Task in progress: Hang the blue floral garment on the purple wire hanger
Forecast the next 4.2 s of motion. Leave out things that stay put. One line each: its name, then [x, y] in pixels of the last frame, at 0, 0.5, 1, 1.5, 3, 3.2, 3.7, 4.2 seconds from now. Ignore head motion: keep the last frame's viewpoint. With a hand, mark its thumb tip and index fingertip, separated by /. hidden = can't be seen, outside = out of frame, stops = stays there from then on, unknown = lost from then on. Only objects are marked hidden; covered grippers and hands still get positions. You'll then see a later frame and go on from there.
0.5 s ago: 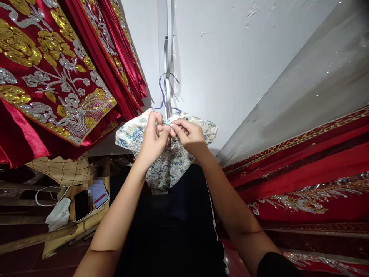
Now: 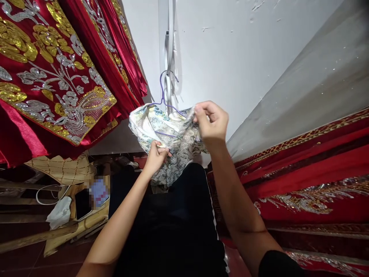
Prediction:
blue floral garment: [172, 146] [179, 149] [152, 164] [166, 183] [163, 160] [169, 156] [176, 147] [169, 147]
purple wire hanger: [164, 106] [172, 113] [166, 115] [166, 115] [173, 115] [172, 113] [167, 107] [163, 105]
left hand: [169, 147]/[160, 144] [147, 120]/[145, 113] [121, 148]/[125, 149] [170, 176]/[177, 175] [143, 120]/[142, 123] [145, 122]/[146, 120] [134, 123]/[134, 122] [130, 124]/[131, 128]
right hand: [197, 107]/[194, 115] [233, 147]/[238, 148] [181, 153]/[180, 150] [168, 150]/[164, 164] [182, 143]/[180, 141] [205, 135]/[211, 115] unknown

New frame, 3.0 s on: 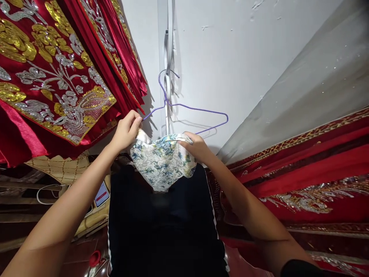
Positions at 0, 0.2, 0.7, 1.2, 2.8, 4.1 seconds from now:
blue floral garment: [163, 160] [169, 156] [176, 147] [169, 147] [163, 145] [168, 144]
purple wire hanger: [173, 115] [172, 114] [167, 108] [163, 105] [173, 100] [170, 112]
left hand: [142, 120]/[142, 124] [145, 122]/[146, 120] [134, 123]/[134, 122] [130, 124]/[131, 128] unknown
right hand: [182, 143]/[180, 142] [205, 135]/[211, 115] unknown

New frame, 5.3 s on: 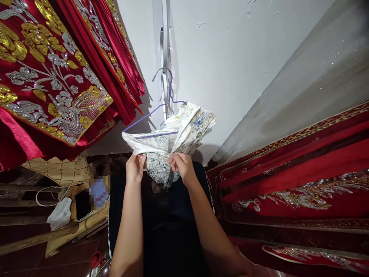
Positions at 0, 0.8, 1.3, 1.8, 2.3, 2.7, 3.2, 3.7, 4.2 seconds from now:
blue floral garment: [168, 148] [173, 161] [163, 166] [157, 160] [162, 162] [176, 154] [179, 152] [178, 150] [182, 148]
purple wire hanger: [167, 112] [167, 112] [167, 112] [178, 117] [180, 115] [178, 111] [165, 104] [170, 104] [186, 91]
left hand: [138, 150]/[139, 154] [164, 150]/[172, 151] [142, 176]/[139, 180] [134, 139]/[132, 142] [143, 126]/[149, 120] [141, 124]/[146, 124] [135, 112]/[137, 108] [130, 126]/[131, 120] [143, 111]/[146, 102]
right hand: [172, 156]/[171, 164] [164, 166]/[160, 168] [170, 138]/[165, 134] [180, 152]/[174, 151] [185, 149]/[181, 134] [218, 133]/[232, 114] [214, 134]/[222, 138] [226, 123]/[209, 128] [234, 134]/[224, 139]

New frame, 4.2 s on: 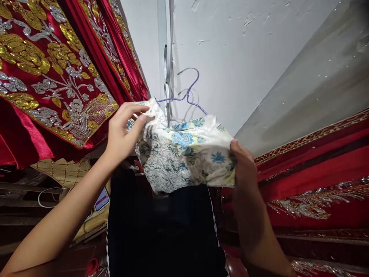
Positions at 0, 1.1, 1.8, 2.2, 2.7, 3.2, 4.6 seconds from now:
blue floral garment: [182, 154] [163, 153] [172, 153] [168, 150] [166, 150] [166, 149] [168, 153]
purple wire hanger: [186, 101] [150, 105] [166, 115] stops
left hand: [147, 118]/[149, 110] [140, 136]/[141, 127] [168, 165]/[167, 166] [171, 172]/[167, 174] [167, 175]/[161, 165] [170, 167]/[156, 159] [171, 134]/[157, 131]
right hand: [231, 141]/[222, 146] [209, 116]/[203, 125] [227, 127]/[219, 134] [181, 173]/[183, 169] [169, 174]/[169, 176] [168, 173]/[169, 175] [173, 119]/[177, 126]

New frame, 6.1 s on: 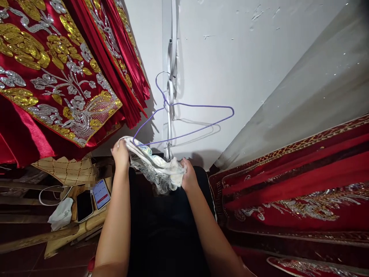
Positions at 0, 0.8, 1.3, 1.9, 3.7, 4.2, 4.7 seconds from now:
blue floral garment: [159, 169] [176, 183] [168, 165] [161, 162] [179, 142] [157, 209] [166, 149]
purple wire hanger: [175, 117] [175, 117] [175, 117] [175, 121] [149, 101] [143, 151] [197, 107]
left hand: [125, 142]/[126, 145] [157, 158]/[163, 156] [146, 168]/[143, 172] [138, 131]/[143, 125] [144, 116]/[142, 116] [165, 143]/[170, 155] [132, 137]/[144, 135]
right hand: [183, 158]/[181, 164] [171, 163]/[170, 171] unknown

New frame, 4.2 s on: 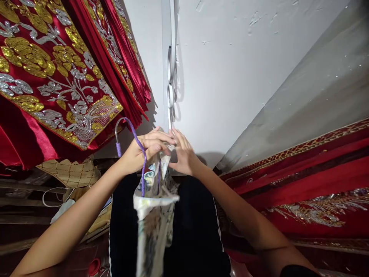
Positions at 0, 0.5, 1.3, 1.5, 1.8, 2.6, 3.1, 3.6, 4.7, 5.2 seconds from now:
blue floral garment: [156, 212] [166, 152] [160, 156] [159, 156] [164, 150] [168, 151] [169, 155] [174, 151] [175, 173] [161, 165]
purple wire hanger: [142, 154] [195, 111] [173, 114] stops
left hand: [163, 146]/[169, 158] [132, 139]/[144, 138] [144, 170]/[145, 167] [142, 170]/[143, 168] [157, 175]/[150, 168] [172, 170]/[171, 174] [168, 127]/[169, 129] [140, 156]/[139, 160] [160, 183]/[158, 188] [131, 155]/[134, 157]

